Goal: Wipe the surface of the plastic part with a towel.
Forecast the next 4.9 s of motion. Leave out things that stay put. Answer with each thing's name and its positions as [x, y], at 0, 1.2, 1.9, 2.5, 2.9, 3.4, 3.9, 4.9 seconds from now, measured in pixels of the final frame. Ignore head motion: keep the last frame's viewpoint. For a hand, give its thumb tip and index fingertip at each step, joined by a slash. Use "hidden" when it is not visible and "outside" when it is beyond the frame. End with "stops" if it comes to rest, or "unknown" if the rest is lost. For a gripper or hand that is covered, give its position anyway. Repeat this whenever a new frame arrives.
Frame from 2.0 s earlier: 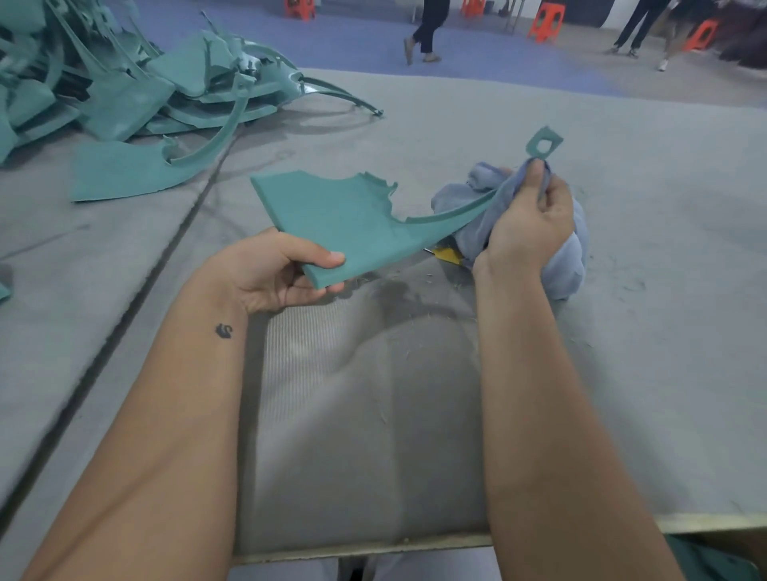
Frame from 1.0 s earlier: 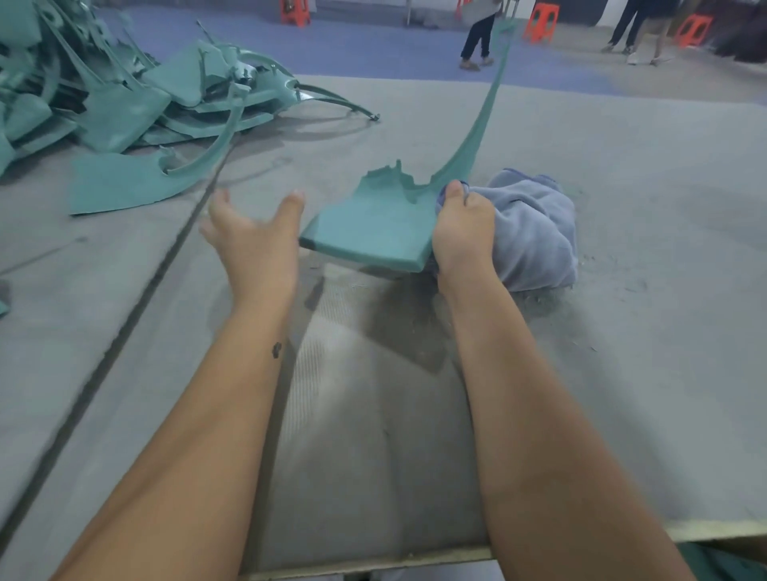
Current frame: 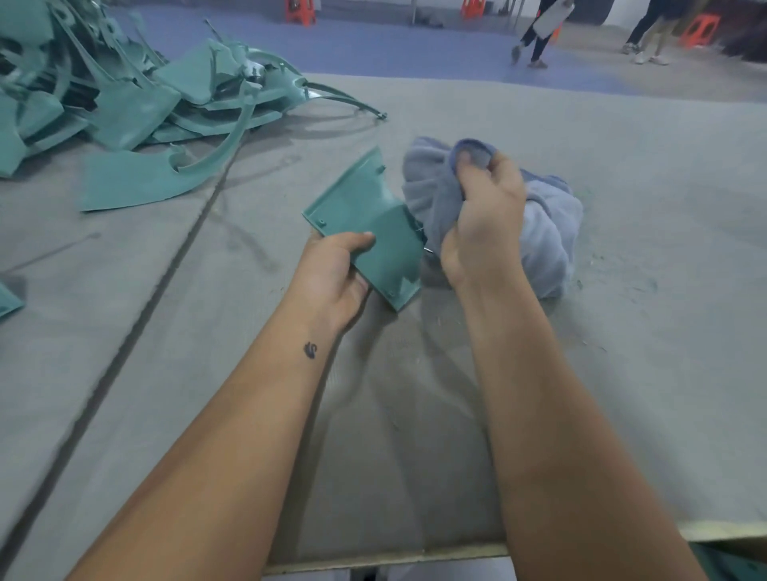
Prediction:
teal plastic part with curved arm: [374, 228] [372, 249] [351, 216] [329, 221] [322, 226] [325, 219] [317, 216] [409, 207]
blue-grey towel: [521, 222] [503, 242] [492, 240] [490, 239] [496, 245] [495, 242] [513, 239] [504, 267]
left hand: [371, 246]/[372, 214] [328, 202]/[370, 187] [290, 195]/[334, 180] [251, 199]/[291, 175] [259, 203]/[283, 179] [273, 191]/[319, 186] [265, 179]/[306, 177] [365, 241]/[399, 198]
right hand: [456, 160]/[458, 153] [402, 194]/[398, 201] [363, 270]/[375, 275] [366, 276]/[362, 279] [387, 233]/[388, 246] [362, 248]/[372, 258] [482, 172]/[476, 181] [447, 169]/[433, 193]

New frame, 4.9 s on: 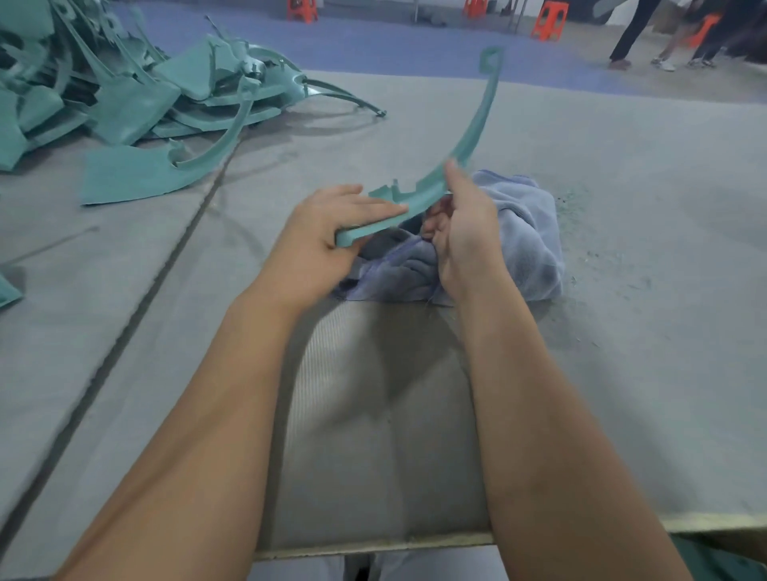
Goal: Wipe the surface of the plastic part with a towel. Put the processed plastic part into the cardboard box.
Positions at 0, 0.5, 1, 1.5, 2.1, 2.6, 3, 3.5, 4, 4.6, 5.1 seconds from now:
teal plastic part with curved arm: [405, 204] [408, 160] outside outside outside outside outside hidden hidden hidden hidden
blue-grey towel: [503, 240] [503, 240] [503, 240] [503, 240] [503, 240] [503, 240] [503, 240] [503, 240] [503, 240] [544, 165] [557, 230]
yellow-handled scraper knife: hidden hidden hidden hidden hidden hidden hidden hidden hidden [449, 259] [428, 247]
left hand: [360, 236]/[394, 194] [312, 167]/[322, 168] outside outside outside outside outside outside [321, 257]/[333, 240] [408, 149]/[421, 100] [205, 196]/[206, 170]
right hand: [443, 165]/[429, 189] [456, 168]/[457, 164] outside outside outside outside outside outside [343, 208]/[335, 208] [462, 206]/[465, 197] [449, 255]/[458, 249]

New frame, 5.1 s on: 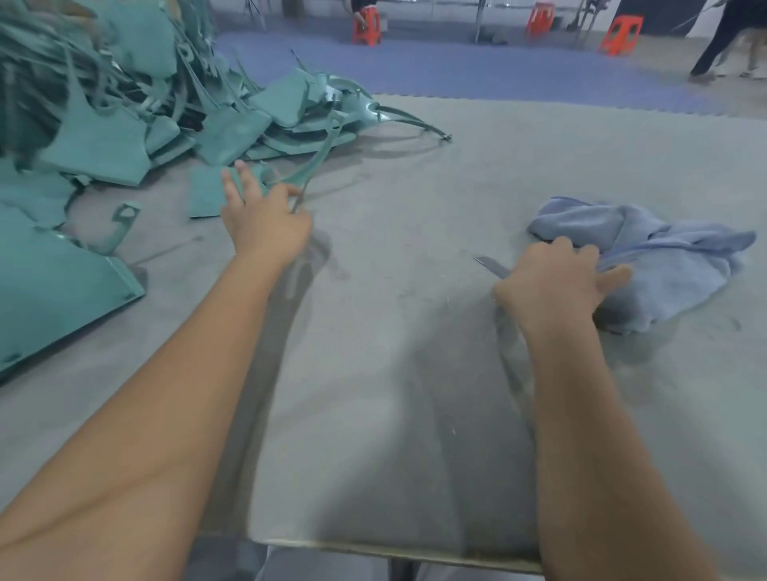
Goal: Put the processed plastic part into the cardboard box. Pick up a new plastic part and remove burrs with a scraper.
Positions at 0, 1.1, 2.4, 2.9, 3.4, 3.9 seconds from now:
yellow-handled scraper knife: [499, 270] [473, 230] [442, 229] [451, 236] [424, 256] [425, 251]
teal plastic part with curved arm: [246, 186] [380, 201] [444, 200] [455, 215] [456, 211] [459, 209]
left hand: [294, 213]/[296, 190] [376, 231]/[352, 212] [398, 227]/[403, 248] [429, 259]/[444, 263] [435, 248]/[422, 267] [434, 243]/[437, 250]
right hand: [518, 279]/[528, 273] [470, 231]/[471, 241] [449, 227]/[426, 249] [454, 232]/[449, 253] [431, 249]/[436, 277] [433, 250]/[428, 272]

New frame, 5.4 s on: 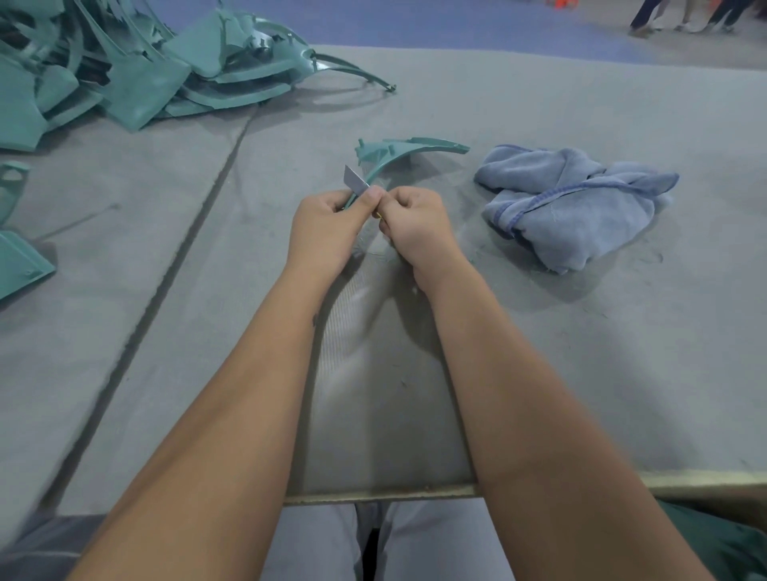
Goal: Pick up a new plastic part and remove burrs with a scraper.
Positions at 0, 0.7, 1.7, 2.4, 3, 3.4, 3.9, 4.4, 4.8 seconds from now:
yellow-handled scraper knife: [369, 196] [371, 202] [383, 195] [384, 191] [366, 207] [367, 203] [375, 196] [398, 181] [418, 178]
teal plastic part with curved arm: [391, 152] [388, 153] [404, 148] [426, 147] [432, 142] [433, 142] [432, 142] [421, 149] [395, 148]
left hand: [377, 187]/[368, 231] [370, 211]/[375, 221] [352, 190]/[376, 175] [341, 225]/[364, 196] [376, 207]/[390, 204] [376, 201]/[388, 206] [392, 211]/[393, 202] [385, 184]/[363, 222] [333, 189]/[335, 175]
right hand: [375, 193]/[383, 220] [375, 193]/[373, 218] [384, 187]/[378, 203] [390, 187]/[377, 202] [377, 198]/[375, 223] [381, 195]/[388, 222] [387, 188]/[389, 217] [406, 177]/[408, 206] [421, 179]/[411, 185]

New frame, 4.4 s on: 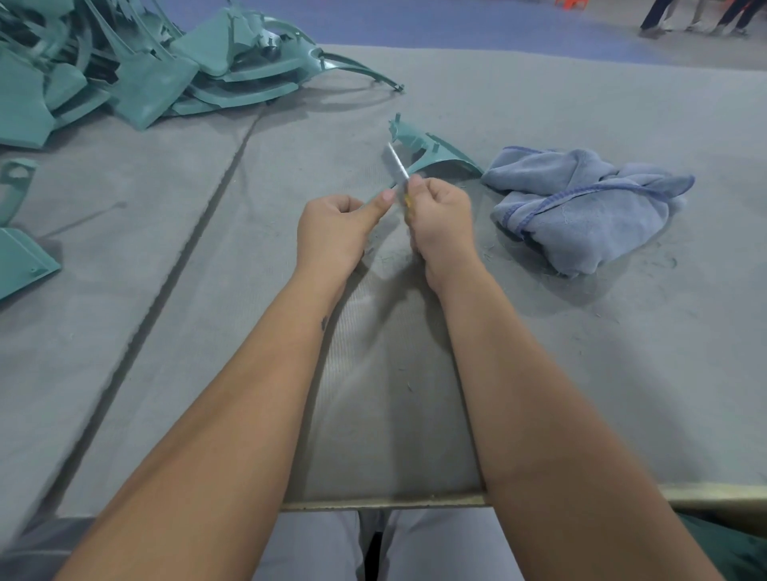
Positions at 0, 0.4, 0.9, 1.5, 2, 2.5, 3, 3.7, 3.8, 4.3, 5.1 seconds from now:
yellow-handled scraper knife: [405, 182] [425, 179] [392, 195] [393, 190] [388, 185] [394, 185] [401, 182] [426, 176] [430, 176] [476, 169] [473, 183]
teal plastic part with curved arm: [429, 150] [403, 148] [397, 165] [399, 127] [415, 172] [420, 173] [425, 172] [410, 170] [411, 170] [389, 146] [387, 164]
left hand: [392, 185]/[370, 224] [339, 189]/[342, 175] [364, 199]/[361, 176] [386, 187]/[380, 179] [372, 181]/[362, 214] [374, 180]/[365, 208] [379, 180]/[368, 208] [375, 181]/[359, 215] [378, 181]/[363, 214] [346, 163]/[341, 167] [334, 177]/[335, 187]
right hand: [413, 178]/[415, 208] [428, 181]/[419, 186] [396, 190]/[387, 208] [399, 183]/[394, 208] [397, 177]/[389, 205] [406, 179]/[398, 205] [416, 179]/[412, 208] [439, 176]/[426, 199] [444, 178]/[431, 199] [459, 180]/[462, 178] [477, 187]/[458, 196]

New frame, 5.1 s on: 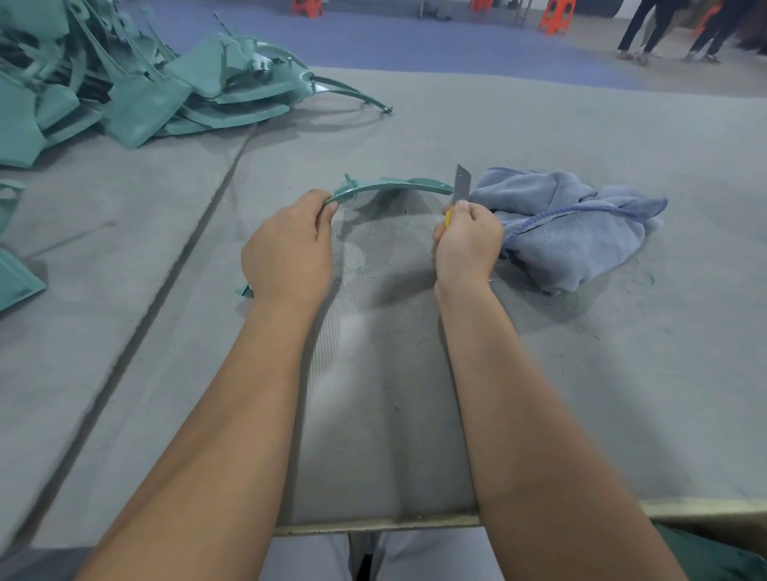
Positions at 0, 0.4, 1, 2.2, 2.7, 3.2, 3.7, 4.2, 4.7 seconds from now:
yellow-handled scraper knife: [457, 204] [445, 210] [419, 215] [420, 208] [447, 196] [441, 197] [468, 187] [413, 212] [441, 205]
left hand: [322, 198]/[323, 207] [326, 197]/[328, 208] [334, 201]/[335, 211] [338, 205]/[337, 216] [332, 200]/[333, 214] [338, 206]/[342, 203] [338, 205]/[342, 202] [341, 206]/[342, 202] [347, 207]/[348, 198]
right hand: [461, 208]/[442, 216] [438, 219]/[429, 227] [422, 212]/[411, 237] [424, 215]/[427, 234] [436, 199]/[442, 215] [409, 193]/[416, 223] [447, 176]/[448, 206] [417, 213]/[422, 241] [446, 207]/[439, 226]

